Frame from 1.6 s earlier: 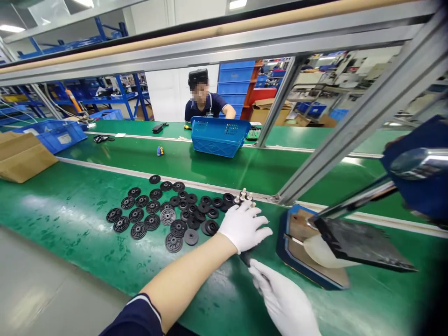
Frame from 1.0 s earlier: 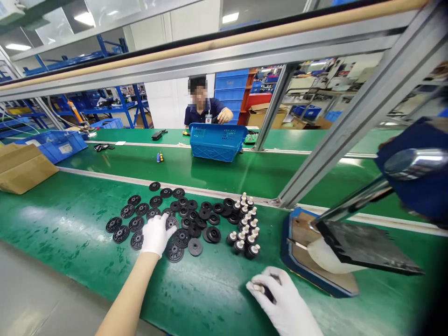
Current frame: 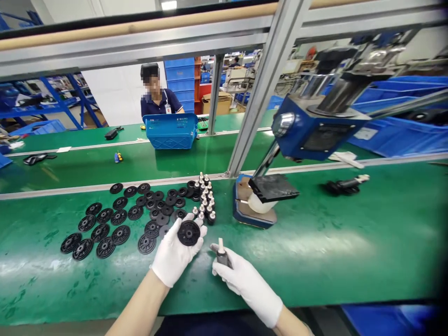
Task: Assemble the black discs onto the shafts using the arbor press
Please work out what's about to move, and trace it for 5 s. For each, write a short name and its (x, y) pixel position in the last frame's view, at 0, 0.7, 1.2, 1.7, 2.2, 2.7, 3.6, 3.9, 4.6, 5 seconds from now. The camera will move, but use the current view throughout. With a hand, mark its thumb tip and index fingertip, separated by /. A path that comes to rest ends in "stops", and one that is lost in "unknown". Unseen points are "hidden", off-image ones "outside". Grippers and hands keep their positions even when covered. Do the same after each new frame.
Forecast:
black shaft with white tip: (223, 256) (220, 262) (216, 256) (219, 259) (221, 255) (239, 243) (226, 251) (220, 256) (212, 269) (207, 260)
large black disc: (188, 232) (198, 235) (208, 235) (218, 247) (220, 250) (240, 245) (227, 254) (220, 259) (203, 261) (199, 253)
small black disc: (165, 231) (165, 231) (165, 231) (165, 231) (165, 231) (168, 226) (184, 251) (182, 245) (181, 235) (188, 238)
left hand: (182, 220)/(191, 215) (191, 225)/(202, 218) (202, 235)/(208, 223) (218, 270)/(220, 229) (224, 276)/(232, 240) (174, 227)/(176, 213) (190, 253)/(194, 234) (191, 241)/(193, 229) (177, 224)/(186, 218) (186, 231)/(193, 222)
right hand: (212, 263)/(211, 250) (210, 264)/(212, 259) (208, 258)/(211, 259) (209, 255)/(209, 264) (211, 250)/(205, 255) (227, 251)/(226, 266) (218, 264)/(219, 276) (214, 268)/(215, 276) (202, 271)/(205, 279) (197, 261)/(199, 267)

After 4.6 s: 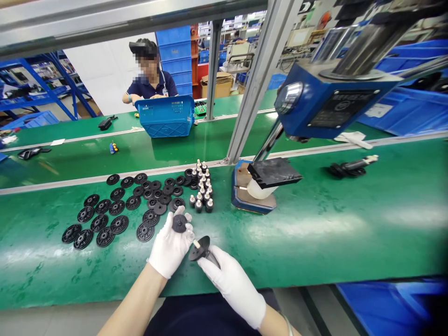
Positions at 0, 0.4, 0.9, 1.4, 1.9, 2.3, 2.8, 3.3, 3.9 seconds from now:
black shaft with white tip: (208, 255) (203, 247) (203, 245) (203, 241) (205, 251) (215, 272) (218, 282) (219, 286) (231, 253)
large black disc: (199, 248) (195, 240) (195, 238) (197, 232) (209, 255) (217, 273) (219, 281) (220, 284) (213, 246)
small black disc: (179, 223) (186, 225) (195, 227) (200, 224) (205, 252) (215, 273) (218, 281) (219, 285) (206, 245)
left hand: (173, 213)/(182, 207) (181, 220)/(189, 211) (187, 221)/(197, 217) (194, 218)/(204, 216) (222, 271)/(219, 234) (234, 291)/(232, 257) (233, 291)/(234, 271) (236, 297)/(236, 275) (226, 250)/(222, 233)
right hand: (198, 257)/(202, 265) (193, 249)/(196, 254) (193, 246)/(200, 254) (194, 237)/(199, 247) (197, 252)/(191, 239) (202, 262)/(193, 247) (205, 283)/(201, 269) (205, 285)/(200, 271) (216, 262)/(217, 241)

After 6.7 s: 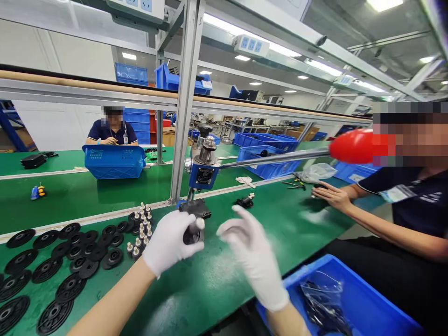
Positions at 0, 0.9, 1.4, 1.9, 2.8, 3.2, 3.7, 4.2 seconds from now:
black shaft with white tip: (197, 227) (192, 260) (248, 217) hidden hidden hidden hidden hidden
large black disc: (191, 234) (193, 266) (243, 220) hidden hidden hidden hidden hidden
small black disc: hidden (192, 261) (241, 221) hidden hidden hidden hidden hidden
large black disc: (79, 264) (79, 264) (79, 264) (79, 264) (79, 264) (79, 264) (80, 272) (98, 259)
left hand: (203, 241)/(200, 227) (202, 279)/(192, 245) (187, 289)/(191, 260) (178, 299)/(183, 275) (147, 235)/(154, 232) (117, 243)/(117, 228) (89, 275)/(80, 254) (109, 255)/(107, 243)
right hand: (231, 233)/(236, 210) (190, 261)/(180, 268) (246, 205)/(247, 212) (248, 194)/(248, 195) (141, 254)/(140, 259) (141, 257)/(144, 257) (141, 250)/(145, 242) (144, 255)/(140, 248)

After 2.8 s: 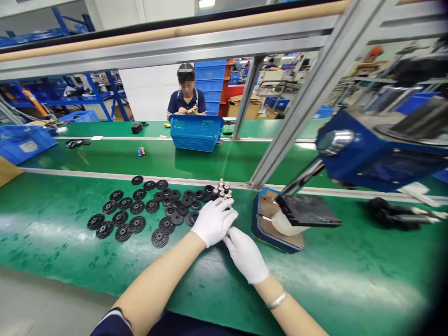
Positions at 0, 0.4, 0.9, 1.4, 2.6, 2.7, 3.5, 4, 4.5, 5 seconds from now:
black shaft with white tip: hidden hidden (228, 227) (226, 232) (246, 264) (248, 271) (218, 270) (226, 278) (232, 283) (231, 267)
large black disc: (167, 225) (167, 225) (171, 223) (191, 223) (230, 230) (224, 235) (209, 243) (218, 259) (229, 269) (228, 268)
left hand: (234, 219)/(238, 217) (204, 215)/(204, 201) (177, 228)/(171, 209) (202, 225)/(195, 211) (225, 221)/(224, 208) (218, 224)/(215, 209) (202, 240)/(207, 229) (220, 273)/(224, 252) (228, 305)/(236, 260) (242, 305)/(238, 289)
right hand: (224, 233)/(220, 236) (225, 237)/(224, 237) (222, 229)/(225, 222) (222, 233)/(220, 226) (234, 265)/(237, 243) (234, 274)/(238, 250) (218, 265)/(210, 275) (228, 264)/(218, 283) (225, 289)/(210, 277) (212, 278)/(206, 274)

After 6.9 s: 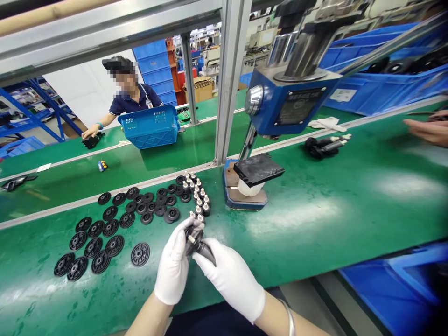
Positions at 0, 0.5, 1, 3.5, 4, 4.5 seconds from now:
black shaft with white tip: (202, 248) (204, 248) (208, 252) (232, 288) (213, 266) (291, 159)
large black disc: (195, 243) (197, 240) (200, 239) (230, 289) (216, 267) (277, 177)
small black disc: (189, 234) (194, 234) (197, 237) (230, 289) (213, 266) hidden
left hand: (181, 231)/(190, 219) (186, 229)/(199, 223) (191, 234)/(200, 220) (241, 293)/(239, 278) (228, 270)/(225, 257) (260, 211)/(240, 177)
right hand: (195, 253)/(197, 250) (198, 249)/(203, 253) (195, 249)/(197, 248) (232, 244)/(220, 243) (210, 260)/(214, 247) (269, 165)/(278, 162)

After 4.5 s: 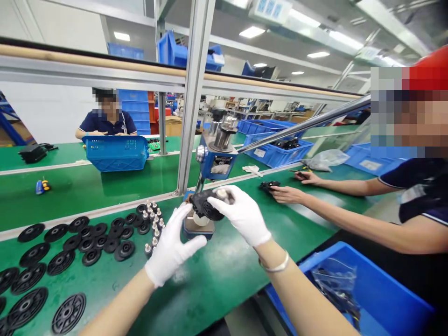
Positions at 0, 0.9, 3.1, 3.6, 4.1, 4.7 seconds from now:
black shaft with white tip: (221, 195) (209, 189) (207, 191) (215, 221) (207, 257) (204, 255)
large black disc: (214, 208) (206, 203) (206, 202) (207, 231) (208, 262) (205, 261)
press lever with red grip: (322, 119) (322, 119) hidden (313, 127) stops
left hand: (201, 236)/(190, 207) (213, 204)/(212, 194) (214, 202)/(212, 195) (219, 236)/(217, 216) (219, 278)/(208, 241) (216, 275)/(206, 240)
right hand: (209, 199)/(215, 197) (203, 190)/(206, 188) unknown

